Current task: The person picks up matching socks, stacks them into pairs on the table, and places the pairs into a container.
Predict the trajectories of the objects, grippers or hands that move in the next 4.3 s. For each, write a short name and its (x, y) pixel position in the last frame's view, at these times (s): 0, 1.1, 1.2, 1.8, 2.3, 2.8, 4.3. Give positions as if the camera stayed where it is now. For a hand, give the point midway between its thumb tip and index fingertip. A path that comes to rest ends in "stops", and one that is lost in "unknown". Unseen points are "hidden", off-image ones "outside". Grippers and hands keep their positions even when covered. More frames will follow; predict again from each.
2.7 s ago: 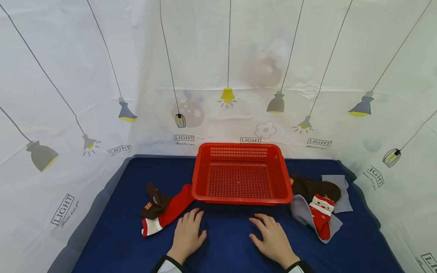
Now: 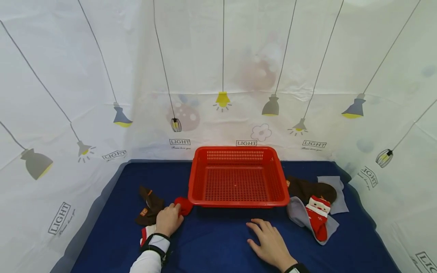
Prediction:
red Santa sock: (166, 218) (185, 230) (188, 230) (207, 228) (222, 229) (232, 230) (233, 236)
left hand: (182, 210) (202, 221) (205, 222) (221, 221) (236, 224) (245, 225) (225, 226)

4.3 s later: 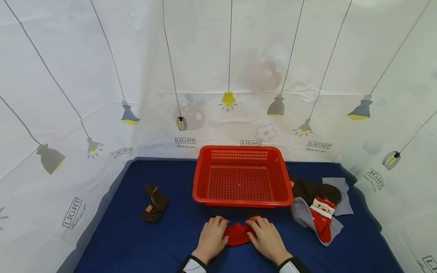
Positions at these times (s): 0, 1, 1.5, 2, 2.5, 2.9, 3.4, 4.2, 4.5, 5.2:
red Santa sock: (236, 234) (235, 233) (236, 232) (239, 231) (240, 231) (240, 231) (239, 228) (205, 220) (199, 213) (215, 224)
left hand: (228, 225) (208, 228) (207, 228) (203, 229) (202, 230) (201, 231) (198, 231) (196, 227) (195, 225) (201, 225)
right hand: (246, 223) (221, 229) (216, 229) (210, 230) (213, 230) (213, 229) (211, 219) (197, 201) (194, 195) (212, 207)

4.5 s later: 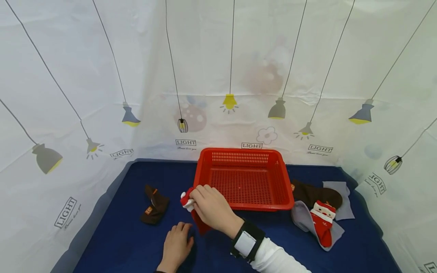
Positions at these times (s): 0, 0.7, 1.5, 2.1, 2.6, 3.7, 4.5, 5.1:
red Santa sock: (199, 216) (215, 227) (237, 239) (243, 242) (248, 243) (248, 244) (241, 238) (242, 238)
left hand: (194, 228) (201, 228) (214, 231) (219, 234) (225, 233) (221, 232) (210, 229) (213, 231)
right hand: (194, 198) (212, 210) (245, 219) (267, 228) (277, 233) (275, 232) (265, 221) (269, 224)

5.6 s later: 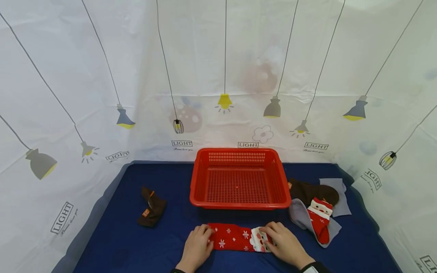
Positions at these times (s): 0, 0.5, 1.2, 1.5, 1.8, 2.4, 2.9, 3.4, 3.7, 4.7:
left hand: (214, 233) (213, 235) (210, 239) (210, 240) (208, 240) (217, 234) stops
right hand: (260, 231) (261, 236) (266, 236) (266, 238) (267, 238) (251, 234) (253, 234) (273, 221) (288, 210) (311, 210)

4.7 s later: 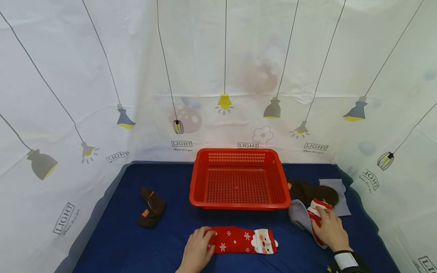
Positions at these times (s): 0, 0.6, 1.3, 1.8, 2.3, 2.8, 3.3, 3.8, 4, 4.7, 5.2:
red Santa sock: (320, 218) (318, 218) (317, 221) (316, 211) (310, 208) (296, 212) (279, 214) (251, 222) (247, 221) (231, 223) (232, 227)
right hand: (311, 211) (308, 216) (312, 211) (317, 201) (310, 198) (295, 202) (276, 206) (255, 209) (249, 209) (235, 211) (237, 219)

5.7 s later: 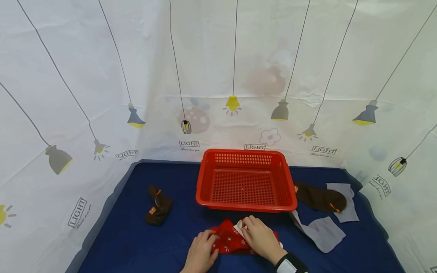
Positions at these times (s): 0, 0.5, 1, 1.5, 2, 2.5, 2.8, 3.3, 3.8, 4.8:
red Santa sock: (235, 234) (235, 235) (236, 237) (235, 236) (237, 236) (238, 233) (236, 227) (229, 221) (238, 230) (247, 228)
left hand: (219, 240) (223, 237) (228, 236) (228, 236) (227, 238) (224, 233) (221, 225) (213, 219) (221, 228) (228, 226)
right hand: (241, 224) (240, 232) (240, 231) (240, 228) (241, 231) (248, 227) (247, 222) (241, 218) (252, 224) (266, 225)

